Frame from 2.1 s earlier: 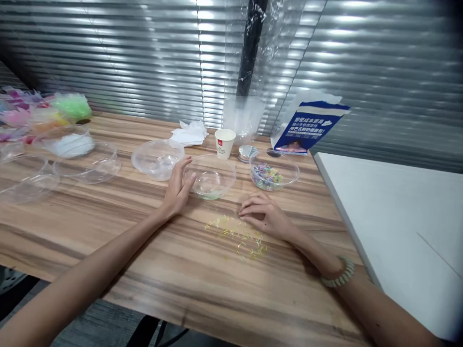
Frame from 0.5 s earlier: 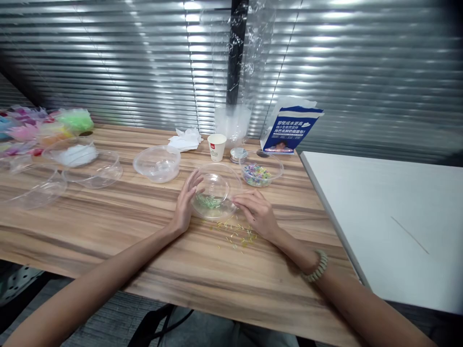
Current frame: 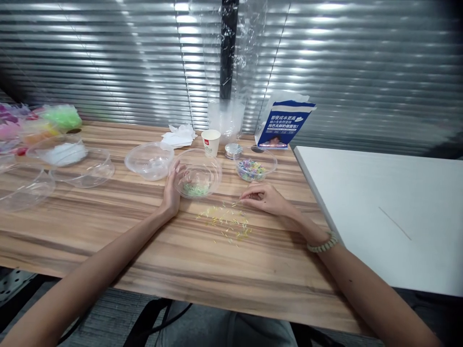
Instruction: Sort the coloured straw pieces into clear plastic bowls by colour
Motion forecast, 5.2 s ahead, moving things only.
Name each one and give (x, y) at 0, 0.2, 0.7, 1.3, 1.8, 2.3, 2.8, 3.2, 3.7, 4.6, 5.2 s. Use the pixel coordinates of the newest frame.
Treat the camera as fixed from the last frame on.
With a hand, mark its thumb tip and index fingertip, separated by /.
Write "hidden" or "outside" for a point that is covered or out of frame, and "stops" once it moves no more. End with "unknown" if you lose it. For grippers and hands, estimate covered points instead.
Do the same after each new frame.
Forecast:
clear plastic bowl with green straw pieces: (198, 174) (196, 171) (197, 172) (200, 176) (218, 194) (221, 198) (219, 194) (199, 177) (189, 175) (193, 179) (193, 181)
left hand: (174, 169)/(181, 161) (173, 166)/(181, 162) (176, 168)/(183, 164) (178, 170)/(185, 164) (190, 185)/(199, 169) (191, 188)/(196, 171) (192, 188)/(195, 170) (173, 170)/(181, 167) (161, 171)/(172, 170) (166, 174)/(175, 172) (167, 174)/(176, 173)
right hand: (241, 202)/(240, 203) (247, 209)/(246, 210) (246, 221)/(245, 221) (245, 208)/(246, 215) (242, 203)/(235, 203) (236, 211)/(228, 204) (246, 200)/(240, 195) (249, 231)/(247, 228) (246, 228)/(248, 230) (242, 227)/(245, 231) (241, 216)/(239, 219)

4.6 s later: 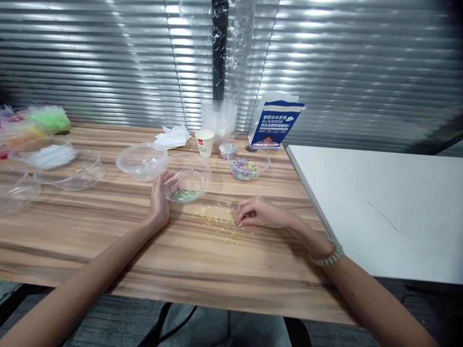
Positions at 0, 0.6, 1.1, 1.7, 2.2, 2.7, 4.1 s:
left hand: (159, 174)/(169, 172) (160, 174)/(170, 173) (161, 175)/(170, 173) (162, 174)/(171, 173) (164, 174)/(174, 171) (165, 173)/(174, 171) (168, 177)/(178, 174)
right hand: (237, 225)/(239, 229) (235, 215)/(233, 217) (234, 221)/(233, 222) (236, 233)/(234, 236) (232, 232)/(234, 237) (234, 235)/(234, 238) (232, 222)/(231, 226)

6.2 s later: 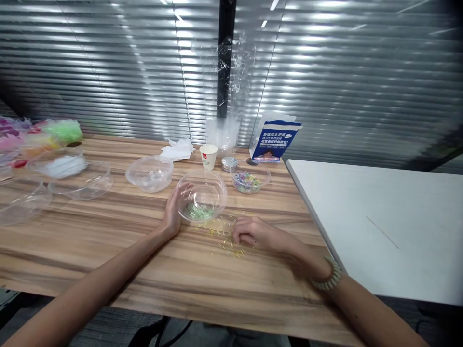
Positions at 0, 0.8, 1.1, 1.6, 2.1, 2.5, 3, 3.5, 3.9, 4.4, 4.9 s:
clear plastic bowl with green straw pieces: (202, 199) (218, 216) (217, 215) (198, 197) (187, 192) (190, 192) (199, 202) (211, 209) (214, 213) (214, 214) (196, 200)
left hand: (178, 186)/(190, 185) (189, 206)/(198, 194) (189, 207)/(197, 193) (170, 191)/(180, 185) (165, 187)/(171, 185) (166, 189)/(171, 185) (171, 193)/(179, 182) (183, 199)/(191, 186) (185, 202)/(193, 188) (186, 203)/(195, 190) (167, 194)/(176, 182)
right hand: (239, 237)/(241, 248) (241, 224)/(230, 225) (244, 219)/(232, 219) (243, 213)/(237, 211) (240, 219)/(236, 221) (238, 219)/(236, 222) (244, 211)/(240, 214) (244, 219)/(235, 219) (241, 222)/(230, 219) (242, 219)/(231, 213) (243, 208)/(238, 207)

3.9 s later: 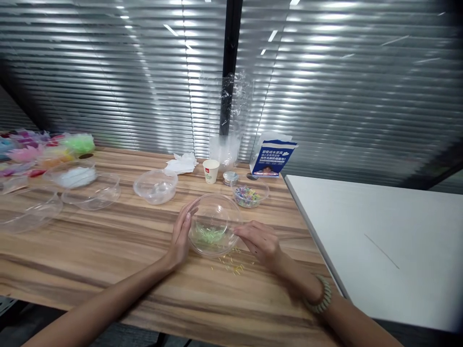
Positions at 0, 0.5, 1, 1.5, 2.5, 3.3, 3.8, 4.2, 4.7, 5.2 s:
clear plastic bowl with green straw pieces: (216, 226) (215, 226) (199, 212) (197, 210) (208, 219) (213, 226) (218, 232) (219, 234) (219, 236) (214, 233)
left hand: (189, 213)/(197, 201) (190, 215)/(198, 203) (172, 206)/(180, 195) (169, 202)/(178, 193) (182, 209)/(189, 196) (187, 215)/(196, 201) (192, 229)/(204, 209) (196, 239)/(208, 217) (193, 235)/(205, 214) (179, 230)/(192, 210)
right hand: (242, 235)/(231, 231) (243, 232)/(232, 226) (244, 221)/(239, 220) (235, 228)/(233, 229) (244, 219)/(241, 219) (236, 246)/(229, 242) (236, 246)/(227, 249) (226, 245)/(226, 252) (227, 250)/(220, 252) (231, 277)/(233, 286)

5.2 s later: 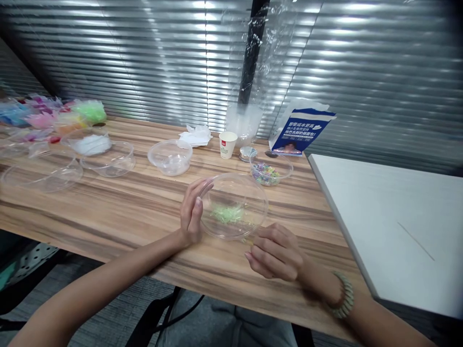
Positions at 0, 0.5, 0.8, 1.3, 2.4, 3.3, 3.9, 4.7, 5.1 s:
clear plastic bowl with green straw pieces: (233, 206) (226, 194) (231, 201) (241, 208) (236, 204) (206, 177) (203, 173) stops
left hand: (197, 200)/(209, 181) (193, 183)/(205, 174) (203, 187)/(214, 176) (219, 208)/(233, 188) (210, 193)/(221, 179) (183, 167)/(188, 163) (194, 172)/(188, 162) (231, 211)/(237, 214) (235, 205)/(238, 209)
right hand: (249, 248)/(251, 257) (256, 243)/(259, 253) (258, 224)/(253, 221) (243, 223)/(242, 230) (253, 210)/(262, 215) (271, 196)/(276, 190) (258, 205)/(255, 204) (248, 211)/(247, 215) (255, 208)/(251, 209)

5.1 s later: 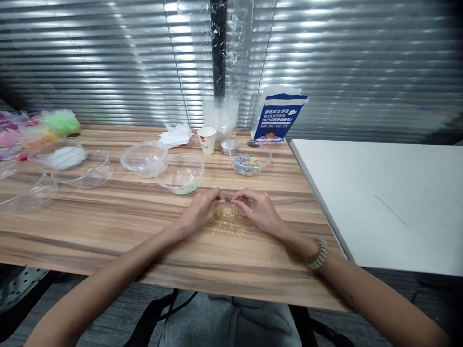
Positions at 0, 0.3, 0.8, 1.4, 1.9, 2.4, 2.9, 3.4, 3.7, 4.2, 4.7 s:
small green straw piece: (228, 201) (227, 202) (229, 200) (226, 197) (227, 197) (215, 188) hidden hidden hidden hidden hidden
left hand: (218, 201)/(221, 204) (221, 199)/(219, 198) (225, 196)/(221, 194) (216, 201)/(222, 200) (220, 205)/(226, 201) (213, 188)/(213, 182) (183, 167)/(184, 170) (221, 219)/(227, 214) (219, 213)/(221, 215) (234, 247)/(245, 210) (207, 214)/(206, 185)
right hand: (236, 201)/(233, 203) (234, 205)/(232, 206) (236, 203)/(232, 203) (237, 204)/(224, 195) (237, 203)/(224, 195) (244, 199)/(231, 190) (238, 221)/(238, 222) (237, 221)/(237, 221) (239, 209)/(237, 214) (246, 189)/(241, 183) (227, 220)/(218, 197)

